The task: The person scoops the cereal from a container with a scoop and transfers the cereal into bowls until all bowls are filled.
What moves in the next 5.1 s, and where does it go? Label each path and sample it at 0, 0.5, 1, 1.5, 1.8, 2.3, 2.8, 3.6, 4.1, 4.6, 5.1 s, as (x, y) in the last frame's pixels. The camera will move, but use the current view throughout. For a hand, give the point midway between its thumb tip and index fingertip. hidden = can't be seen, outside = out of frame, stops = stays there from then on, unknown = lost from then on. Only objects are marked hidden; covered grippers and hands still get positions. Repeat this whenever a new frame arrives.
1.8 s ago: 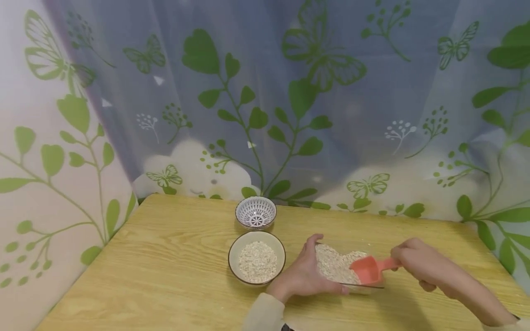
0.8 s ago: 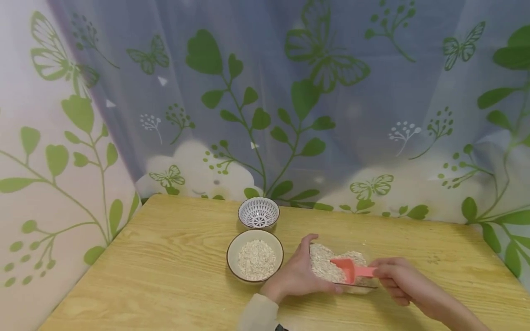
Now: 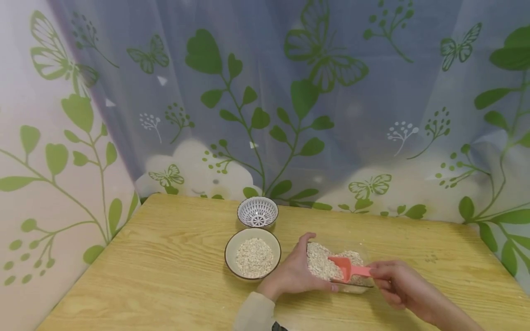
pink plastic scoop: (345, 268) (351, 261) (360, 256) (363, 251) (365, 246) (361, 243) (347, 237) (308, 236) (290, 242) (278, 247) (270, 247)
left hand: (324, 253) (324, 252) (323, 250) (313, 223) (284, 220) (254, 236) (254, 243) stops
right hand: (364, 267) (368, 262) (383, 261) (386, 258) (387, 256) (383, 251) (368, 243) (329, 239) (310, 245) (297, 247) (286, 253)

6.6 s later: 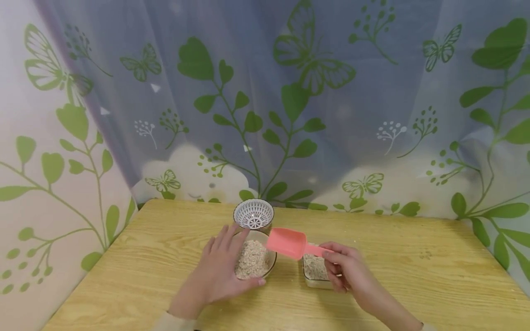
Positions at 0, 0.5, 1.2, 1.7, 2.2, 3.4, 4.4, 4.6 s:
pink plastic scoop: (292, 245) (331, 238) (353, 246) (355, 247) (345, 252) (351, 266) (335, 264) (335, 265)
left hand: (257, 247) (285, 243) (321, 239) (319, 242) (319, 248) stops
right hand: (315, 247) (355, 242) (374, 245) (375, 245) (361, 247) (366, 257) (349, 262) (348, 264)

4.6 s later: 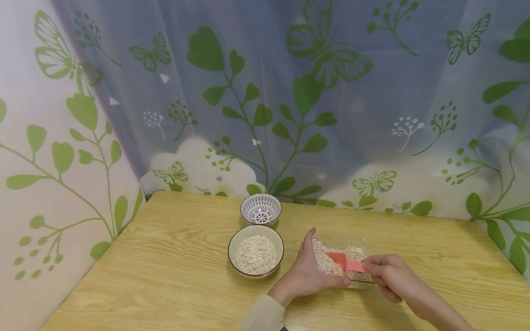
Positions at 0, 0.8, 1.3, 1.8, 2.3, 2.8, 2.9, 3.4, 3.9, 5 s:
pink plastic scoop: (343, 263) (346, 259) (358, 253) (367, 242) (373, 235) (377, 229) (377, 229) (369, 229) (353, 227) (308, 226)
right hand: (356, 262) (363, 259) (378, 257) (386, 252) (393, 244) (398, 239) (399, 239) (391, 238) (376, 234) (328, 230)

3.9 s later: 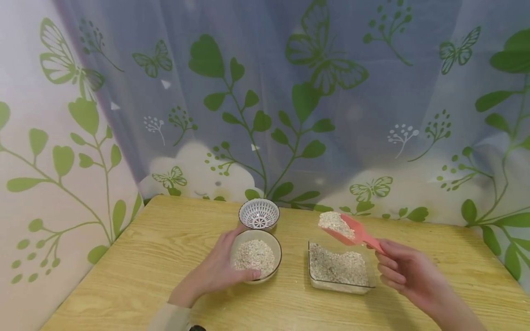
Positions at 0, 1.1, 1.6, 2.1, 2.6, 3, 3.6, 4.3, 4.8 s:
pink plastic scoop: (350, 232) (305, 230) (282, 242) (271, 243) (263, 250) (272, 244) (281, 243) (332, 241) (363, 254)
left hand: (254, 243) (252, 246) (254, 246) (253, 246) (253, 247) (253, 247) (256, 246) (276, 251) (276, 253)
right hand: (373, 238) (326, 235) (302, 240) (288, 247) (280, 254) (286, 251) (299, 243) (357, 247) (386, 259)

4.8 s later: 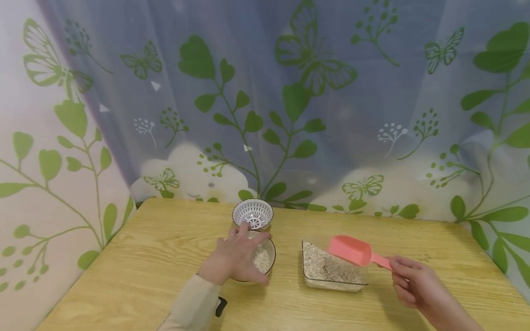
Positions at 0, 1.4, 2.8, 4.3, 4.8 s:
pink plastic scoop: (355, 252) (359, 256) (356, 258) (342, 259) (343, 260)
beige bowl with dark rim: (250, 257) (198, 234) (188, 234) stops
white patterned bowl: (253, 215) (253, 215) (253, 215) (255, 215) (257, 227)
left hand: (269, 253) (219, 229) (220, 216) (265, 211) (270, 227)
right hand: (378, 257) (379, 258) (372, 247) (354, 244) (356, 246)

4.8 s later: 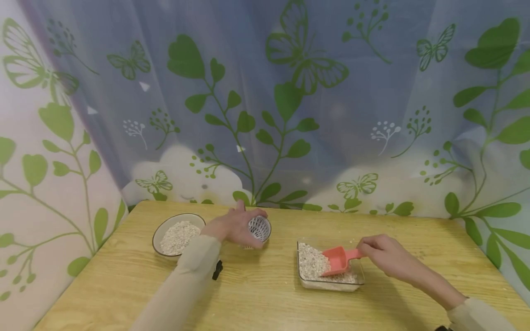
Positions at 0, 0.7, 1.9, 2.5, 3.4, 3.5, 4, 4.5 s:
pink plastic scoop: (339, 260) (340, 262) (352, 261) (354, 263) (339, 266) (336, 265) (327, 262) (328, 265)
white patterned bowl: (252, 229) (260, 246) stops
left hand: (265, 228) (272, 246) (317, 243) (315, 250) stops
right hand: (352, 246) (354, 249) (365, 246) (360, 248) (356, 260) (353, 258) (342, 254) (345, 261)

